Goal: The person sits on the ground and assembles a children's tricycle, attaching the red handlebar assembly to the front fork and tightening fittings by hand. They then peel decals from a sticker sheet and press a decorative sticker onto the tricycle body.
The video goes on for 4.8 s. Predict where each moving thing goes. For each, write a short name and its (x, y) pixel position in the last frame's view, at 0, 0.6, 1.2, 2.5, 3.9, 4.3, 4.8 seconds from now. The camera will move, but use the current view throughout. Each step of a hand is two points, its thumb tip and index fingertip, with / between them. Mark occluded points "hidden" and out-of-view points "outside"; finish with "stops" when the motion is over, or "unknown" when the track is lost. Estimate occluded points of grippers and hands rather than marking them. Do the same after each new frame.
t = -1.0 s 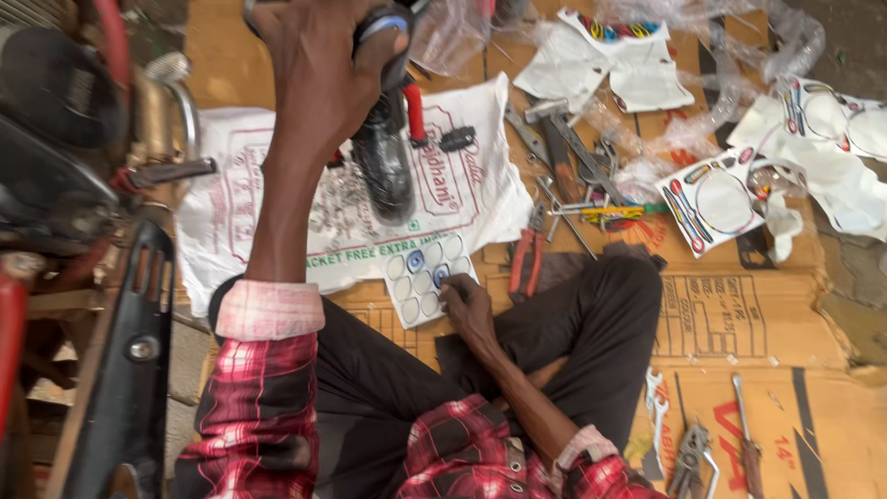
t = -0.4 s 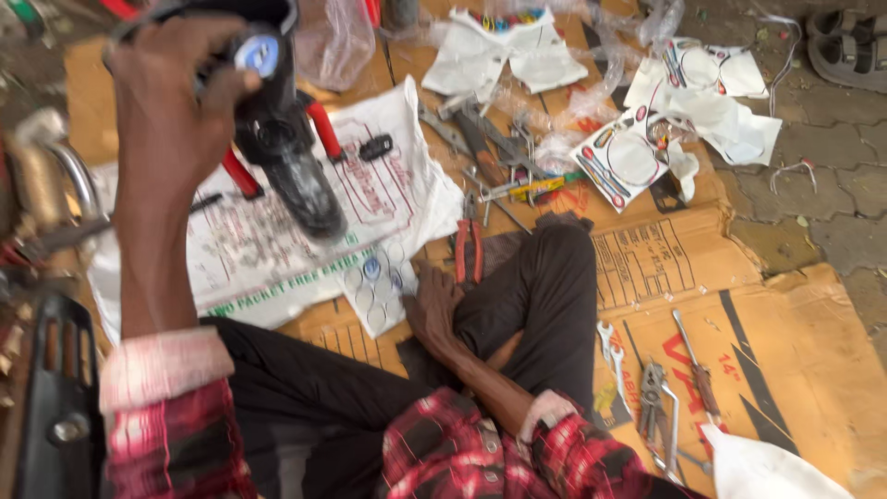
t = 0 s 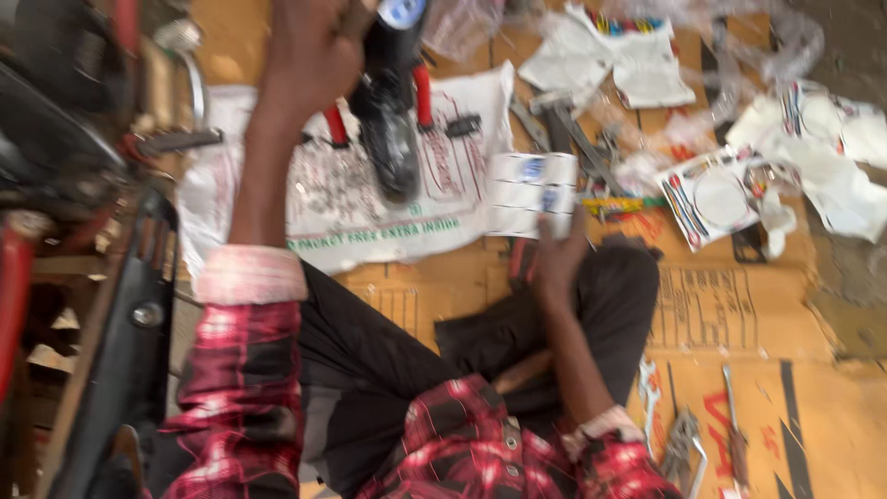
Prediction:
red and black children's tricycle: (388, 62) outside outside (673, 71) (789, 90) (839, 124) outside
sticker sheet with blue eye decals: (534, 194) (570, 113) stops
left hand: (362, 6)/(359, 8) (329, 99)/(316, 87) (365, 71)/(372, 93) (543, 114)/(539, 108) (661, 210)/(665, 164) (604, 246)/(622, 199) (424, 279)/(419, 252)
right hand: (543, 218)/(567, 203) (560, 214)/(577, 192) (564, 210)/(569, 192) (731, 259)/(726, 255) (629, 81)/(750, 14) (658, 20)/(710, 47) (885, 51)/outside

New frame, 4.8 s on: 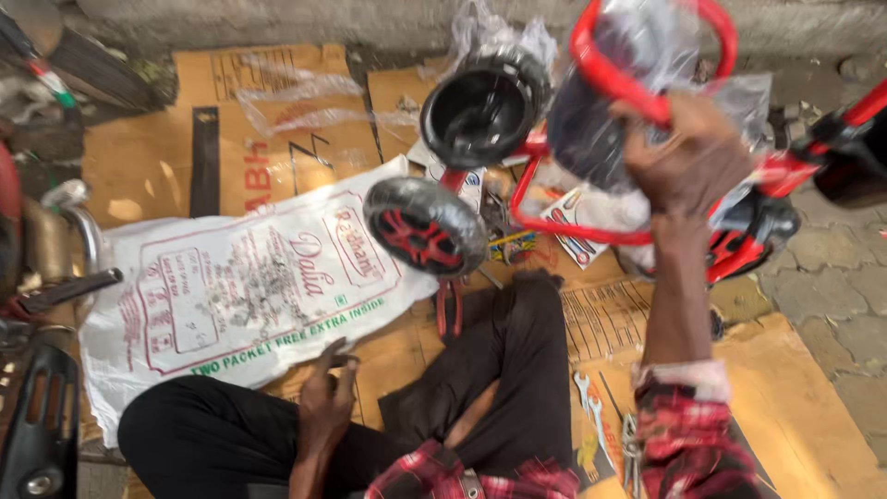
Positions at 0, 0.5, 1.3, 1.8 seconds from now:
red and black children's tricycle: (651, 159) (761, 189) (781, 320) (790, 371)
left hand: (357, 362)/(348, 337) (364, 367)/(354, 343) (368, 376)/(360, 352) (371, 369)/(365, 348)
right hand: (622, 105)/(659, 122) (807, 136)/(841, 146) unknown

